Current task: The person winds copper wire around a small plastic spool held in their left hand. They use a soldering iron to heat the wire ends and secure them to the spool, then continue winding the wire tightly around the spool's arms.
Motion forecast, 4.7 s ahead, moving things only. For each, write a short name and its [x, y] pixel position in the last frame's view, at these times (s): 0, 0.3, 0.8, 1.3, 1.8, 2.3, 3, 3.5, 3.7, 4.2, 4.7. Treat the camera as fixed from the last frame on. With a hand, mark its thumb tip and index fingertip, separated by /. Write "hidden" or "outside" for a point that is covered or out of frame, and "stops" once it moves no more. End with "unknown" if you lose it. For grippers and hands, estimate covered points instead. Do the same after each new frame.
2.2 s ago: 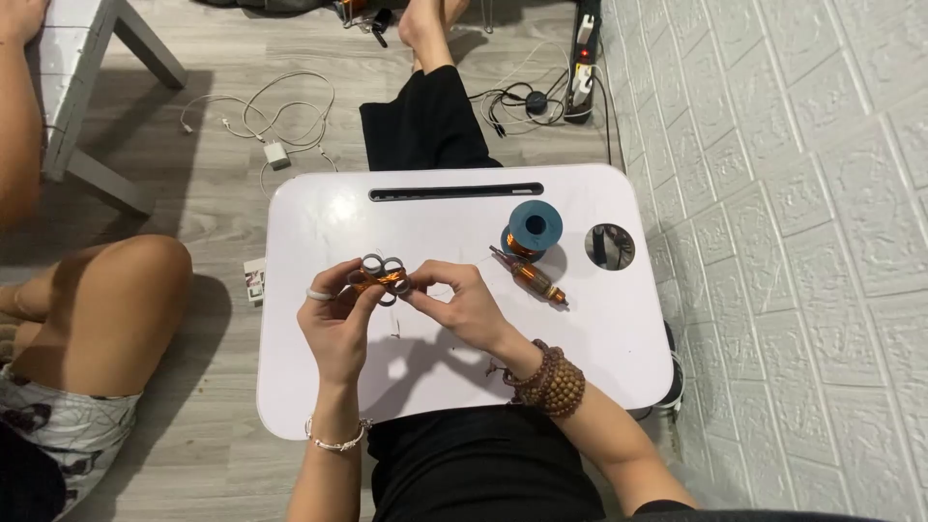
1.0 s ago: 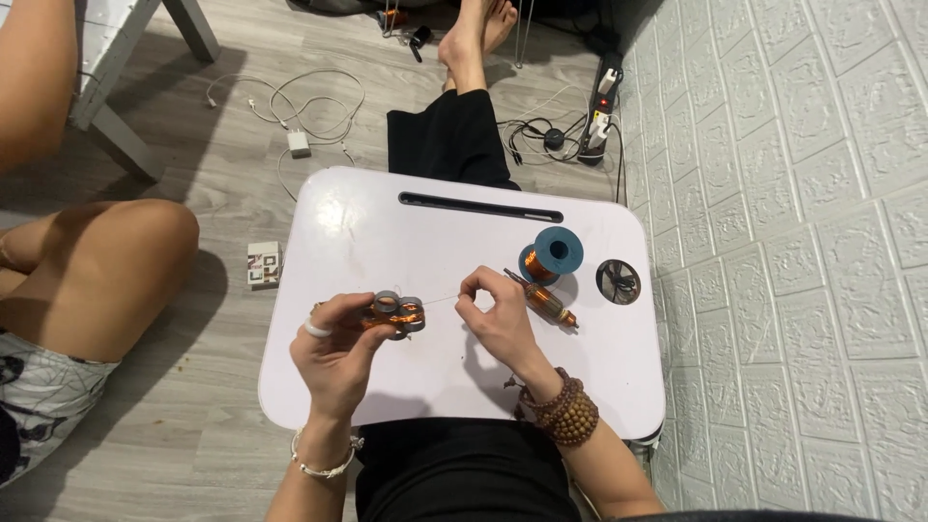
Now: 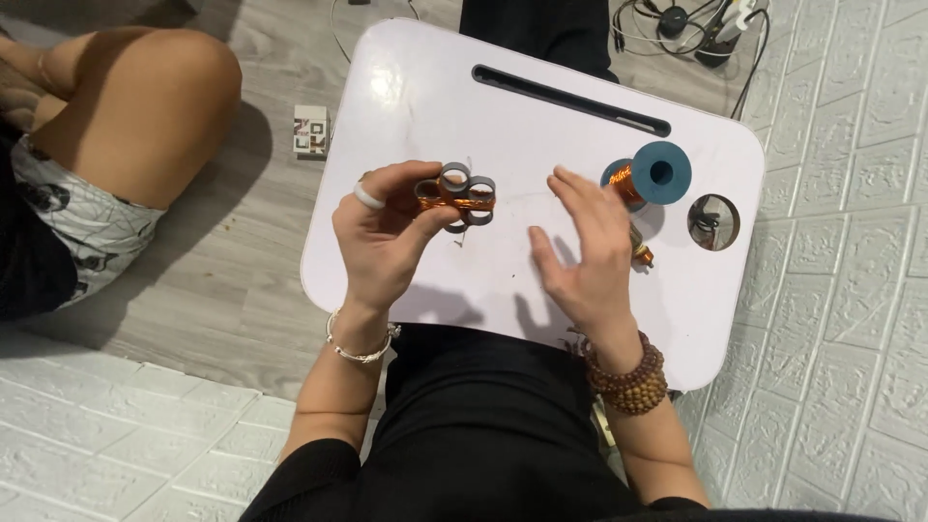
gray multi-ring plastic spool wound with copper: [455, 197] [438, 183] [465, 204] [470, 212] [479, 183] [496, 261] [498, 261] [488, 187] [478, 192] [490, 216] [487, 238]
thin copper wire strand: [517, 197] [519, 189] [539, 196] [542, 199] [482, 228] [522, 231] [527, 227] [493, 230] [498, 229] [503, 248] hidden
left hand: [458, 212]/[436, 170] [443, 194]/[417, 146] [468, 221]/[448, 172] [470, 229]/[453, 179] [484, 198]/[469, 159] [493, 262]/[506, 229] [496, 260]/[508, 230] [487, 198]/[480, 158] [484, 204]/[488, 160] [492, 229]/[513, 192] [507, 245]/[517, 244]
right hand: [529, 223]/[546, 177] [543, 267]/[532, 237] [570, 295]/[556, 285] [569, 287]/[556, 288] [487, 247]/[475, 242] [539, 214]/[530, 218] [547, 205]/[529, 206] [498, 250]/[496, 244] [514, 244]/[512, 236] [520, 244]/[519, 242] [520, 247]/[523, 249]

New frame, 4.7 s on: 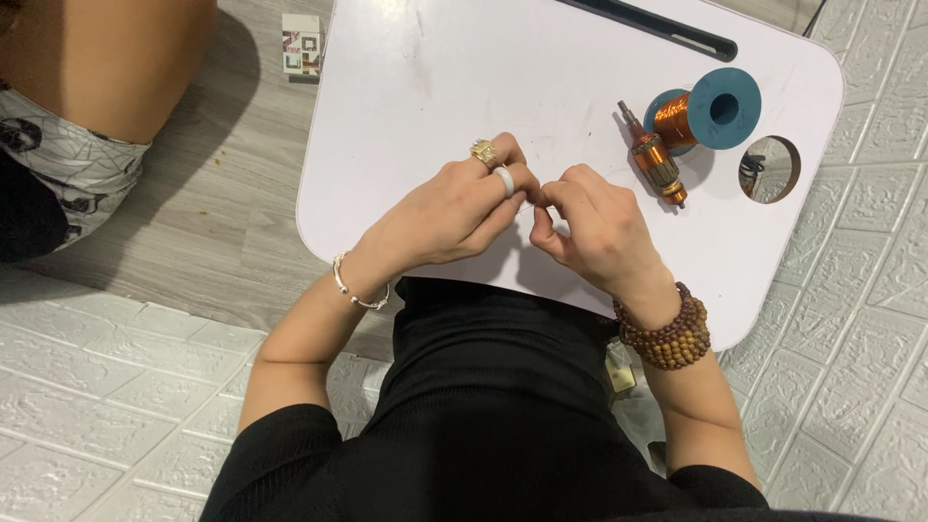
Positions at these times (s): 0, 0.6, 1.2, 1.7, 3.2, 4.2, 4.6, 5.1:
gray multi-ring plastic spool wound with copper: [497, 187] [493, 214] [496, 219] [498, 230] [418, 249] [369, 273] [361, 274] [376, 274]
thin copper wire strand: hidden hidden [526, 221] hidden [532, 209] [513, 216] [511, 215] [509, 201]
left hand: [520, 195]/[532, 193] [513, 219]/[500, 213] [520, 228]/[507, 220] [525, 231]/[491, 231] [441, 253]/[439, 259] [398, 275]/[396, 287] [394, 282]/[390, 291] [396, 268]/[392, 277]
right hand: [536, 196]/[539, 198] [545, 197]/[543, 205] [532, 217]/[528, 224] [546, 204]/[544, 214] [624, 172]/[620, 177] [635, 159]/[634, 161] [632, 154]/[632, 158] [634, 149]/[634, 149]

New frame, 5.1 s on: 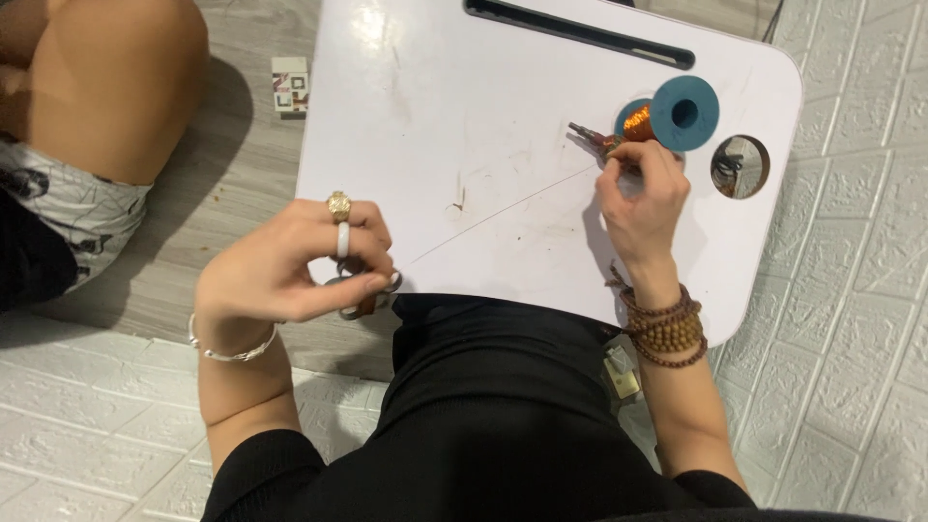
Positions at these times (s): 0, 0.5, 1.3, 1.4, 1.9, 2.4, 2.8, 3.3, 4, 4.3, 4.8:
gray multi-ring plastic spool wound with copper: [367, 287] [410, 270] [465, 152] [463, 131] [472, 203] [511, 184] [491, 173] [430, 188] [488, 216] [491, 219] [477, 200]
thin copper wire strand: [496, 215] [454, 235] hidden hidden hidden hidden hidden hidden hidden [518, 187] [509, 199]
left hand: [385, 281]/[382, 289] [438, 262]/[454, 235] [471, 153]/[449, 111] [469, 136]/[440, 93] [463, 196]/[477, 173] [503, 199]/[497, 156] [501, 189]/[495, 153] [433, 210]/[427, 179] [486, 209]/[515, 186] [484, 212]/[514, 184] [493, 203]/[505, 176]
right hand: [609, 157]/[609, 157] [472, 248]/[465, 240] [498, 203]/[490, 192] [497, 196]/[488, 187] [548, 183]/[547, 181] [525, 220]/[523, 206] [505, 235]/[493, 222] [451, 244]/[445, 236] [516, 183]/[514, 183] [534, 176]/[527, 178] [516, 198]/[516, 193]

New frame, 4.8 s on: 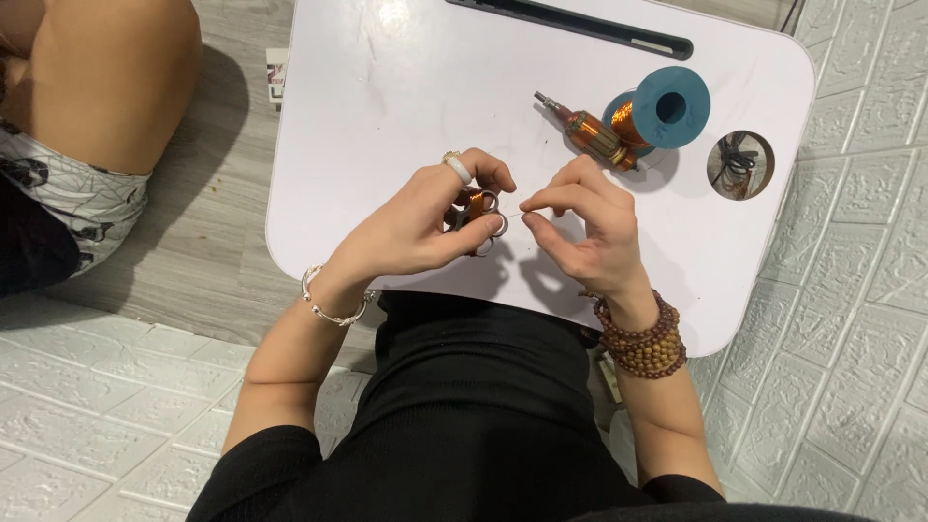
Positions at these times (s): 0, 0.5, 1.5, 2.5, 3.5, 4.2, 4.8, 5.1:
gray multi-ring plastic spool wound with copper: [477, 216] [476, 224] [455, 249] [428, 250] [406, 218] [427, 97] [498, 165] [520, 236]
thin copper wire strand: [513, 215] [514, 214] [516, 213] [508, 212] [509, 182] [529, 183] [547, 184] [555, 189]
left hand: [495, 220]/[509, 190] [498, 226]/[499, 222] [481, 245]/[479, 250] [461, 247]/[459, 251] [427, 213]/[431, 205] [441, 94]/[421, 58] [500, 164]/[521, 137] [514, 233]/[543, 188]
right hand: [522, 214]/[522, 209] [520, 208]/[519, 216] [544, 196]/[546, 203] [554, 191]/[558, 200] [582, 161]/[587, 167] [516, 201]/[518, 201] [574, 181]/[570, 181] [574, 174]/[568, 181]

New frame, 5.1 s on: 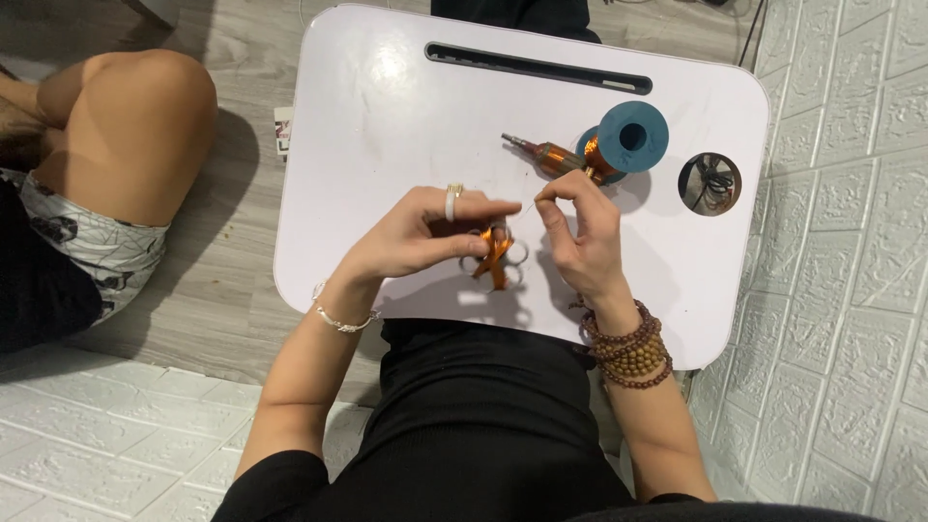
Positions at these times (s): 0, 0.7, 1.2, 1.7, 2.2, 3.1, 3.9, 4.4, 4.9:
gray multi-ring plastic spool wound with copper: [493, 254] [469, 168] [375, 165] [324, 168] [260, 192] [319, 204] [340, 183] [365, 160] [373, 160]
copper-wound motor armature: [555, 158] [555, 158] [539, 153] [538, 140] [545, 152] [547, 251] [558, 266] [479, 261] [479, 261]
thin copper wire strand: [525, 209] [490, 203] [466, 165] [433, 153] [397, 180] [433, 230] [441, 212] [445, 202] [421, 189]
left hand: [487, 251]/[511, 208] [479, 167]/[476, 138] [382, 162]/[368, 135] [325, 168]/[293, 144] [253, 208]/[206, 180] [319, 218]/[277, 194] [363, 183]/[331, 158] [374, 166]/[347, 139] [391, 171]/[361, 148]
right hand: [541, 194]/[536, 200] [499, 213]/[498, 213] [539, 183]/[552, 145] [533, 153]/[554, 123] [564, 165]/[554, 137] [549, 243]/[542, 229] [567, 242]/[610, 209] [495, 219]/[495, 178] [438, 201]/[428, 210]

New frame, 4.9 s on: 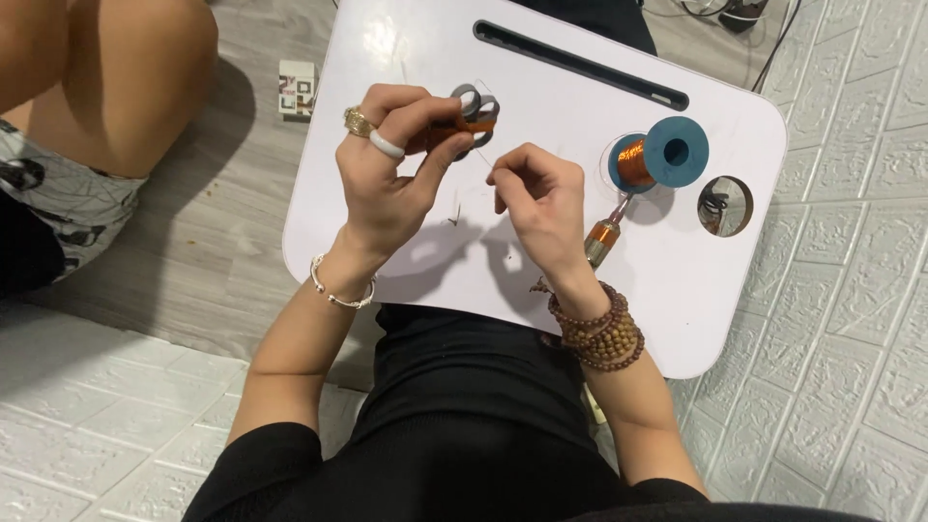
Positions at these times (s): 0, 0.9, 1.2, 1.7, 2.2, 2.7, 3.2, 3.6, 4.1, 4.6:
gray multi-ring plastic spool wound with copper: [463, 120] [463, 86] [493, 76] [531, 220] [548, 165] [546, 209] [536, 148] [522, 140] [500, 121] [475, 169]
thin copper wire strand: [486, 161] [513, 164] [523, 177] [580, 196] [542, 202] [567, 206] [538, 197] [541, 197] [528, 157] [490, 197]
left hand: [473, 135]/[458, 105] [470, 93]/[461, 62] [496, 86]/[503, 58] [532, 213]/[555, 187] [547, 167]/[562, 130] [541, 201]/[570, 169] [543, 166]/[543, 124] [527, 154]/[538, 118] [508, 133]/[512, 97] [475, 180]/[504, 154]
right hand: [500, 176]/[489, 184] [559, 220]/[553, 225] [551, 218]/[548, 215] [619, 182]/[613, 185] [543, 217]/[543, 217] [576, 200]/[570, 202] [534, 220]/[530, 214] [548, 225]/[550, 202] [533, 197]/[539, 164] [507, 196]/[500, 194]

